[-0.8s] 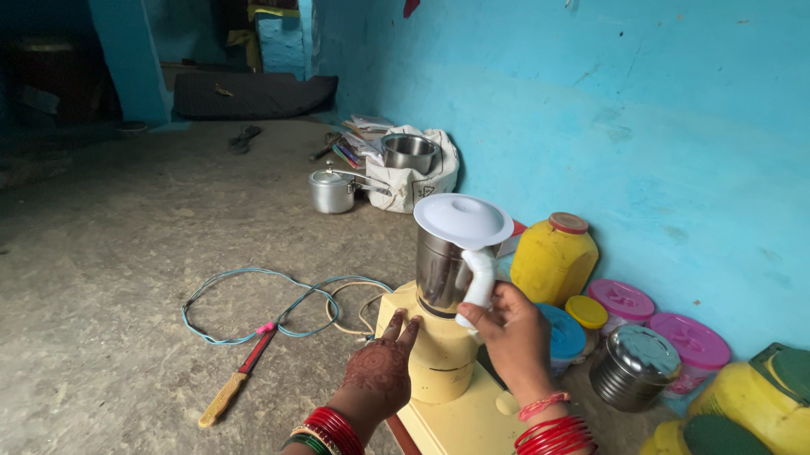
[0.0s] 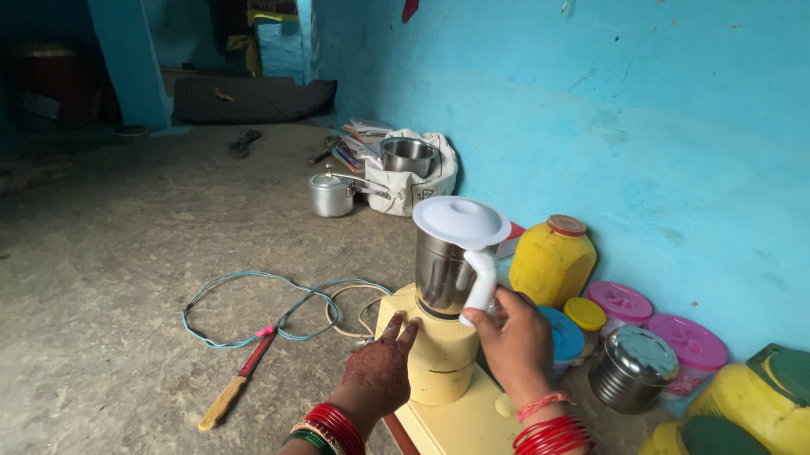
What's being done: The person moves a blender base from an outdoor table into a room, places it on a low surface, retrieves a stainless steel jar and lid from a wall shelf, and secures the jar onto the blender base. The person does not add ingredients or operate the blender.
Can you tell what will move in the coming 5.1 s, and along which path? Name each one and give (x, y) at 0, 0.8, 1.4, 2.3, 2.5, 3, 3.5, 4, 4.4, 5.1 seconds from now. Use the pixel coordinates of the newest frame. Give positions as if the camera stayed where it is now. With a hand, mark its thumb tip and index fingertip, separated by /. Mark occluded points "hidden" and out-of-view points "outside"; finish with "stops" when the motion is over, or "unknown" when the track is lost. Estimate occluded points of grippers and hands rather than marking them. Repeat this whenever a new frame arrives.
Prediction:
stainless steel blender jar with white lid and handle: (454, 260) (454, 259) (444, 251) (294, 308) (262, 288) (274, 290) (284, 303) (372, 331) (384, 341) (400, 353)
left hand: (392, 371)/(414, 316) (388, 378)/(411, 319) (393, 388)/(414, 321) (326, 341)/(270, 269) (302, 316)/(237, 263) (312, 314)/(251, 261) (317, 327)/(250, 260) (389, 380)/(331, 278) (393, 409)/(351, 290) (400, 435)/(359, 302)
right hand: (467, 315)/(487, 294) (474, 301)/(499, 281) (476, 284)/(488, 262) (390, 340)/(401, 297) (431, 318)/(444, 299) (473, 294)/(458, 288) (473, 325)/(469, 298) (444, 299)/(432, 292) (453, 325)/(447, 321) (480, 343)/(473, 347)

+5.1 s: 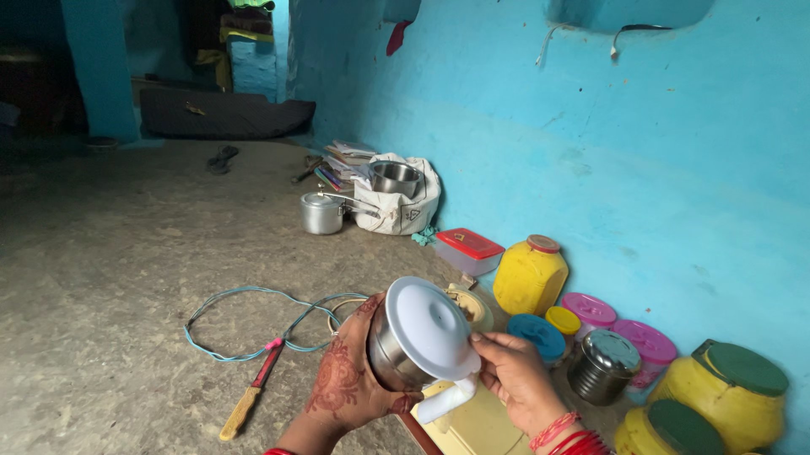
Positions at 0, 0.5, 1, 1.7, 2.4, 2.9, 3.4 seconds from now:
stainless steel blender jar with white lid and handle: (411, 344) (391, 330) (390, 333) (477, 269) (478, 271) (473, 270) (465, 277)
left hand: (423, 408)/(380, 297) (413, 368)/(360, 289) (406, 363)/(357, 285) (364, 308)/(333, 279) (364, 316)/(341, 291) (357, 322)/(340, 296) (347, 313)/(334, 284)
right hand: (477, 334)/(470, 340) (474, 317)/(444, 326) (441, 350)/(437, 340) (503, 309)/(506, 303) (505, 309)/(510, 297) (492, 291)/(514, 285) (486, 312)/(509, 289)

